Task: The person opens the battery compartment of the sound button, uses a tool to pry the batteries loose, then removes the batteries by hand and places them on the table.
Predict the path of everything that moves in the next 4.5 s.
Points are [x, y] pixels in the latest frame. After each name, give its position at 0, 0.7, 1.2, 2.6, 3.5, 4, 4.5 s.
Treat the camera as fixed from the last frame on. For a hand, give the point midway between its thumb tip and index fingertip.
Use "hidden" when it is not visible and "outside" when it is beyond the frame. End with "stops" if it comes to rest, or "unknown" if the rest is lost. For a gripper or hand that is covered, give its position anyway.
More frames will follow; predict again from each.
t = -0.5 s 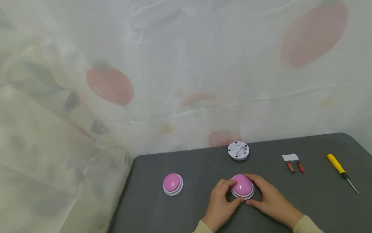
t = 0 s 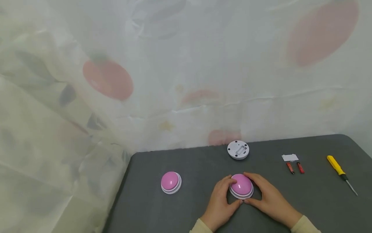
white battery cover: hidden hidden hidden [246, 185] [245, 195] stops
left hand: [236, 192] [235, 189] [233, 187] [227, 183] [236, 190] stops
right hand: [240, 188] [241, 188] [244, 188] [242, 184] [247, 198] [240, 192] [241, 197]

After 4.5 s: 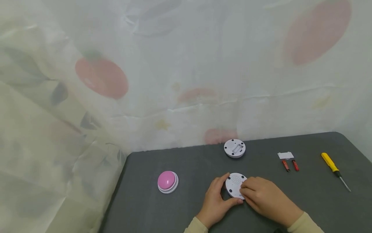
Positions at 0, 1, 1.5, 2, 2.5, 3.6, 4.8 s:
right hand: [238, 195] [234, 198] [235, 198] [235, 198] [235, 192] [234, 195] [239, 187]

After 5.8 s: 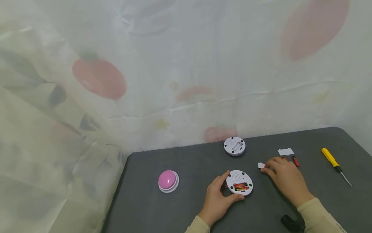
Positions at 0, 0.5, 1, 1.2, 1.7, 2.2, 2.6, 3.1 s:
white battery cover: [262, 166] [263, 161] [262, 154] stops
yellow-handled screwdriver: [335, 164] [335, 164] [335, 164] [335, 164] [332, 163] [329, 162] [321, 152] hidden
right hand: [261, 172] [261, 167] [257, 162] [261, 159] [317, 150] [329, 166] [321, 154] unknown

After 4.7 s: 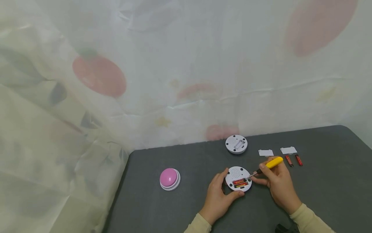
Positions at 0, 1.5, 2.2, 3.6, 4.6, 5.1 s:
yellow-handled screwdriver: [266, 167] [271, 164] [268, 166] [268, 166] [294, 152] [323, 159]
red and yellow battery: [241, 185] [243, 180] [239, 171] [238, 172] [243, 175] [243, 182]
red and yellow battery: [239, 182] [240, 179] [237, 174] [237, 175] [240, 176] [240, 180]
left hand: [232, 181] [233, 186] [238, 190] [239, 191] [232, 185] [233, 181]
right hand: [260, 164] [265, 161] [260, 163] [261, 163] [288, 149] [320, 157]

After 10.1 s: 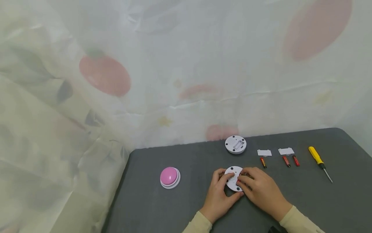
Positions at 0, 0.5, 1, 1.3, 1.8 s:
red and yellow battery: [240, 178] [240, 178] [240, 178] [241, 177] [246, 170]
right hand: [233, 182] [234, 180] [234, 178] [237, 178] [242, 173]

